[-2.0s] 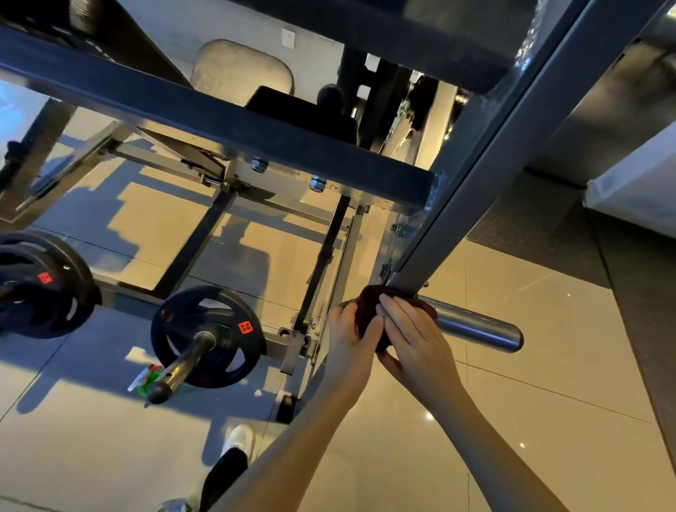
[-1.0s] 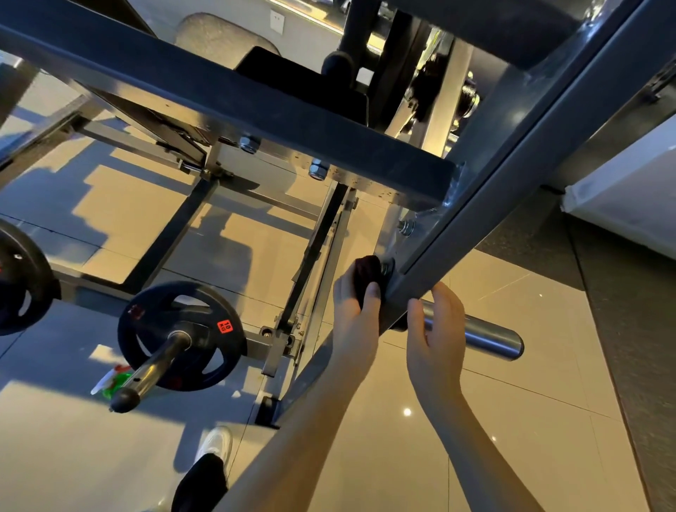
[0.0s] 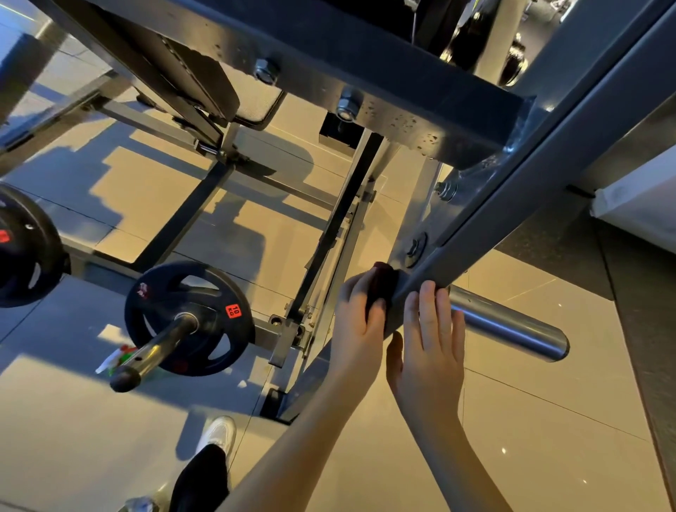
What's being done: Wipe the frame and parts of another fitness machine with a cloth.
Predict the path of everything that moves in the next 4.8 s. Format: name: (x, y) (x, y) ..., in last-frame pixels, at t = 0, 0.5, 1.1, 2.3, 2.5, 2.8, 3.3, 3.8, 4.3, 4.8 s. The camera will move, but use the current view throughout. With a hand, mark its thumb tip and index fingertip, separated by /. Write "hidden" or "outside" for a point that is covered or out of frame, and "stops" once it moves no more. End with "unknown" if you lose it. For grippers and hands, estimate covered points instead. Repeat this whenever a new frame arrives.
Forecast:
dark brown cloth: (380, 287) (361, 316) (348, 326) (328, 344) (326, 351) (322, 354) (320, 360) (311, 368) (310, 378) (302, 381)
left hand: (377, 301)/(377, 271) (360, 330)/(358, 306) (347, 332)/(342, 307) (329, 350)/(323, 331) (328, 354)/(327, 335) (322, 354)/(320, 337) (318, 365)/(317, 347) (311, 372)/(310, 359) (308, 379)/(306, 365) (300, 382)/(299, 376)
right hand: (402, 322)/(420, 289) (397, 334)/(412, 295) (382, 345)/(393, 307) (357, 368)/(366, 340) (355, 376)/(363, 343) (349, 379)/(358, 349) (338, 385)/(348, 358) (331, 387)/(338, 362) (325, 390)/(330, 365) (320, 394)/(324, 370)

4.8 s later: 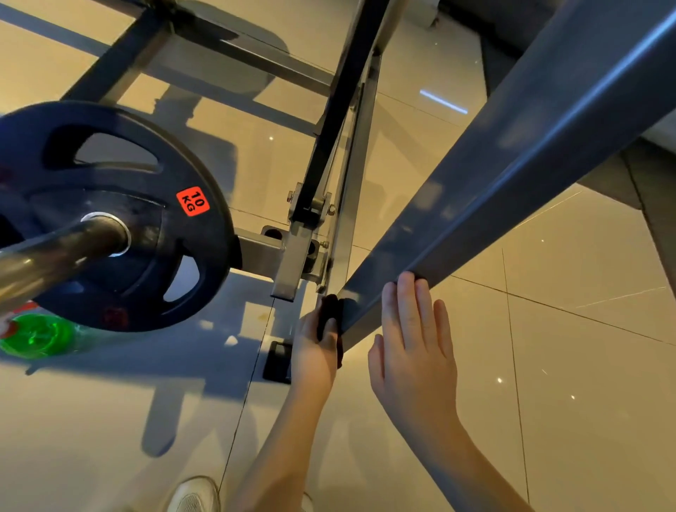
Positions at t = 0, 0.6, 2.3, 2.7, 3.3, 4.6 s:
dark brown cloth: (331, 317) (334, 321) (275, 267) (277, 258) (286, 252) (15, 238)
left hand: (329, 318)/(322, 311) (332, 326)/(322, 306) (239, 267)/(229, 232) (219, 266)/(223, 231) (213, 274)/(224, 234) outside
right hand: (384, 326)/(393, 276) (366, 338)/(372, 293) (295, 257)/(294, 252) (266, 256)/(295, 241) (279, 268)/(294, 246) (2, 231)/(4, 225)

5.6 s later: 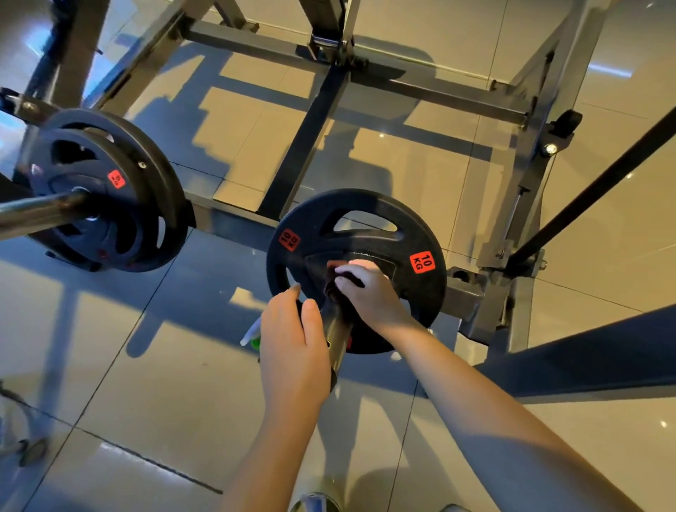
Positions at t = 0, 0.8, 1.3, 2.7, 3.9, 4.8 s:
dark brown cloth: (340, 283) (346, 279) (345, 280) (329, 306) (239, 226) (237, 223)
left hand: (303, 300)/(306, 283) (305, 250)/(309, 220) (295, 255)/(306, 225) (278, 259)/(300, 226) (169, 191)/(174, 164) (159, 182)/(173, 165)
right hand: (335, 279)/(329, 274) (330, 278)/(336, 275) (336, 273)/(347, 258) (313, 316)/(326, 289) (219, 246)/(224, 209) (246, 246)/(235, 211)

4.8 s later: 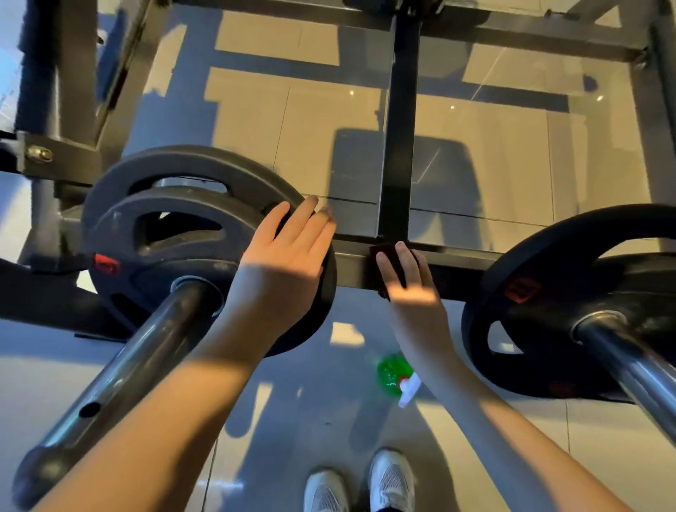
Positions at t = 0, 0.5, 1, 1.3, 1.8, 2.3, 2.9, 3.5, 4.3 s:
dark brown cloth: (391, 268) (327, 306) (167, 329) (184, 301) (145, 338) (132, 341) (124, 341) (136, 335) outside
left hand: (318, 247)/(320, 213) (203, 238)/(213, 181) (133, 233)/(165, 177) (136, 229)/(169, 173) (97, 237)/(145, 196) (100, 251)/(121, 195) (104, 255)/(121, 198) (114, 257)/(122, 198) (113, 335)/(153, 325)
right hand: (410, 296)/(388, 253) (312, 308)/(320, 275) (138, 333)/(138, 313) (156, 293)/(169, 280) (121, 332)/(118, 314) (108, 326)/(117, 303) (95, 340)/(97, 329) (121, 333)/(107, 316) (211, 496)/(202, 471)

